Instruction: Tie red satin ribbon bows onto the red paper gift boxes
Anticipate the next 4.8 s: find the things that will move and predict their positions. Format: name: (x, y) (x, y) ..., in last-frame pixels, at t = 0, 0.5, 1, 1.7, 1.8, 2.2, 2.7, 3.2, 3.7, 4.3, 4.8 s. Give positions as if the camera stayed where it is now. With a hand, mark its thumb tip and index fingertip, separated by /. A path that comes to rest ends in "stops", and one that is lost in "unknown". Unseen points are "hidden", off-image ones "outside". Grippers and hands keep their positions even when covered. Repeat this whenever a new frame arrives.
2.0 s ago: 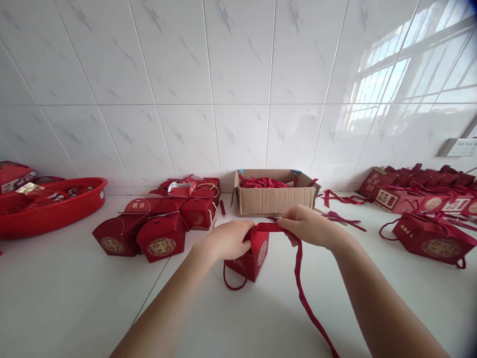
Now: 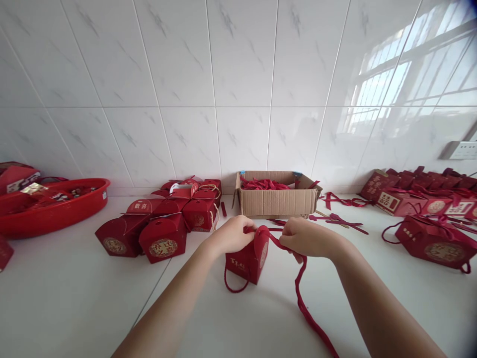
red paper gift box with cord handles: (248, 258) (246, 254) (247, 254) (247, 255) (248, 255) (259, 262) (260, 265) (261, 269) (263, 272) stops
red satin ribbon: (303, 265) (298, 264) (274, 257) (266, 242) (271, 230) (287, 253) (285, 261) (288, 262) (291, 264) (291, 264) (293, 269)
left hand: (258, 234)/(259, 239) (251, 224)/(250, 229) unknown
right hand: (286, 245)/(297, 255) (281, 241)/(296, 251) (263, 217)/(253, 212) (306, 194)/(304, 194) (324, 190)/(322, 189) (264, 212)/(265, 223) (257, 234)/(263, 246) (261, 242)/(265, 250) (262, 241)/(265, 248) (255, 239)/(264, 247) (257, 243)/(245, 244)

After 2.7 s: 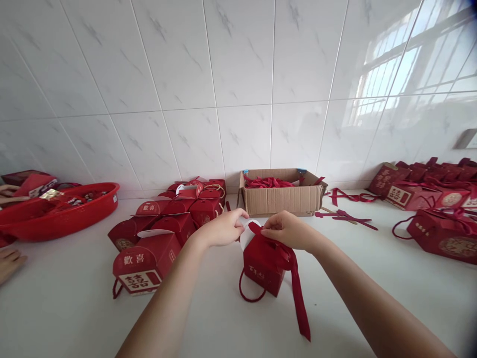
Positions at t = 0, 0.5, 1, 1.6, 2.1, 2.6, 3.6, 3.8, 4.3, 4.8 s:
red satin ribbon: (291, 258) (294, 259) (296, 261) (297, 261) (299, 266) (299, 269) (296, 267) (266, 229) (260, 236) (257, 237)
left hand: (245, 228)/(249, 220) (249, 231)/(253, 229) (260, 225)/(259, 232) (253, 230)/(250, 233) (253, 228)/(252, 235) (246, 234)/(253, 235) (240, 226)/(240, 230) (216, 214)/(216, 216) (217, 208)/(221, 198) (242, 243)/(244, 230)
right hand: (262, 232)/(268, 243) (266, 239)/(270, 248) (266, 239)/(270, 245) (260, 237)/(269, 245) (262, 241)/(250, 242) (266, 245)/(247, 235) (265, 242)/(254, 232) (274, 245)/(269, 226) (281, 257)/(286, 242) (268, 258)/(266, 229)

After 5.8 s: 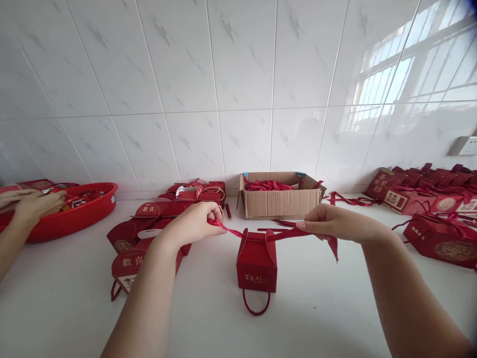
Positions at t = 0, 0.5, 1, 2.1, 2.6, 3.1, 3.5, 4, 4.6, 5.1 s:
red paper gift box with cord handles: (256, 263) (255, 263) (270, 278) (260, 277) (264, 278) (263, 280) (265, 280) (263, 280) (269, 281) (271, 282)
red satin ribbon: (268, 237) (265, 236) (267, 253) (263, 254) (276, 249) (274, 248) (275, 248) (274, 248) (269, 254) (269, 253)
left hand: (226, 230)/(220, 225) (200, 221)/(197, 225) (200, 219)/(194, 218) (229, 188)/(234, 193) (241, 183)/(238, 187) (247, 183)/(245, 179) (239, 175)/(236, 162) (242, 179)/(242, 168) (242, 183)/(243, 178) (246, 186)/(247, 172)
right hand: (297, 231)/(325, 237) (320, 191)/(321, 211) (331, 183)/(334, 203) (330, 181)/(348, 204) (312, 194)/(300, 178) (308, 196)/(304, 172) (301, 203)/(295, 177) (302, 202)/(295, 177) (307, 198)/(299, 173) (303, 201)/(296, 178)

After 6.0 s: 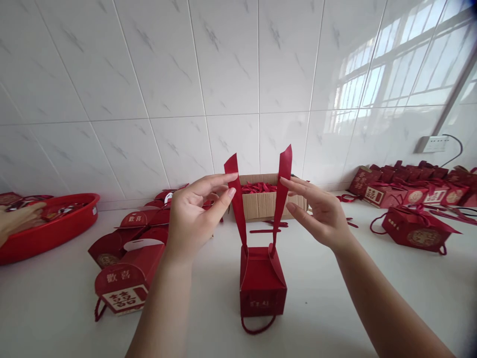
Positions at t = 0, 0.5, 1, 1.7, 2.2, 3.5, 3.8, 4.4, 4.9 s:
red satin ribbon: (260, 256) (260, 255) (273, 250) (260, 225) (260, 227) (260, 260) (260, 260) (261, 264) (264, 264)
left hand: (236, 192)/(236, 177) (234, 190)/(234, 174) (248, 196)/(229, 154) (265, 210)/(238, 158) (255, 214)/(251, 188) (176, 252)/(200, 231) (187, 276)/(207, 267) (255, 263)/(242, 258) (252, 262)/(232, 271)
right hand: (289, 207)/(284, 180) (289, 207)/(285, 179) (283, 197)/(282, 183) (269, 217)/(261, 216) (274, 220)/(258, 228) (331, 258)/(320, 262) (331, 266)/(330, 280) (265, 262)/(277, 253) (273, 265)/(294, 266)

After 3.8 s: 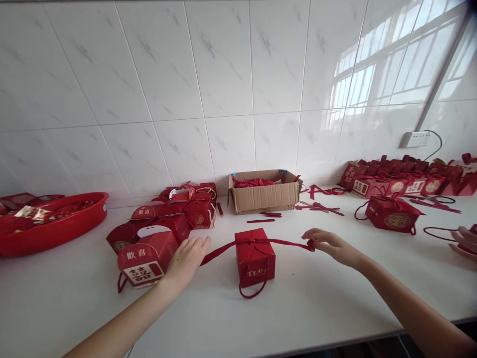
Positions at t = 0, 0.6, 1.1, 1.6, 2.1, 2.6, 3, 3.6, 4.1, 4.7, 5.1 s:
left hand: (192, 254)/(209, 249) (249, 242)/(238, 239) (247, 241)/(230, 249) (255, 235)/(251, 229) (245, 228)/(240, 230) (241, 242)/(230, 249) (245, 233)/(252, 240) (253, 241)/(252, 234) (252, 245)/(249, 246) (244, 244)/(249, 247) (248, 242)/(250, 242)
right hand: (311, 242)/(311, 255) (257, 241)/(268, 235) (263, 242)/(281, 244) (268, 233)/(258, 232) (254, 233)/(254, 239) (254, 236)/(252, 241) (253, 241)/(249, 245) (253, 236)/(256, 251) (255, 237)/(258, 238) (254, 243)/(253, 247) (253, 242)/(252, 256)

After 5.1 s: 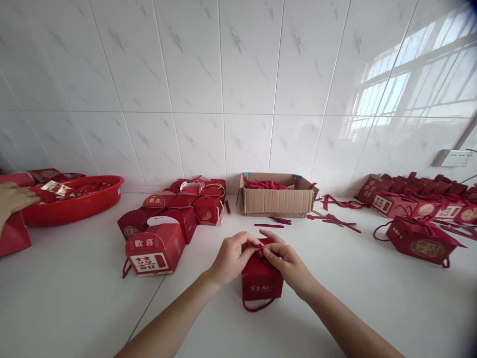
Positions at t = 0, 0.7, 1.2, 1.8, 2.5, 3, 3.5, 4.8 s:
red paper gift box with cord handles: (262, 273) (256, 292) (257, 291) (263, 294) (263, 295) (263, 295) (261, 298) (261, 300)
red satin ribbon: (261, 249) (264, 260) (263, 258) (261, 264) (260, 269) (260, 273) stops
left hand: (257, 246)/(259, 246) (257, 258)/(259, 257) (255, 260)/(256, 260) (254, 263)/(258, 260) (253, 258)/(261, 253) (249, 269)/(257, 268) (247, 267)/(253, 270) (253, 273)/(251, 275)
right hand: (263, 248)/(260, 262) (272, 258)/(266, 248) (272, 258)/(269, 264) (267, 259)/(260, 257) (276, 269)/(253, 280) (272, 270)/(253, 286) (270, 272)/(252, 287) (267, 276)/(250, 290)

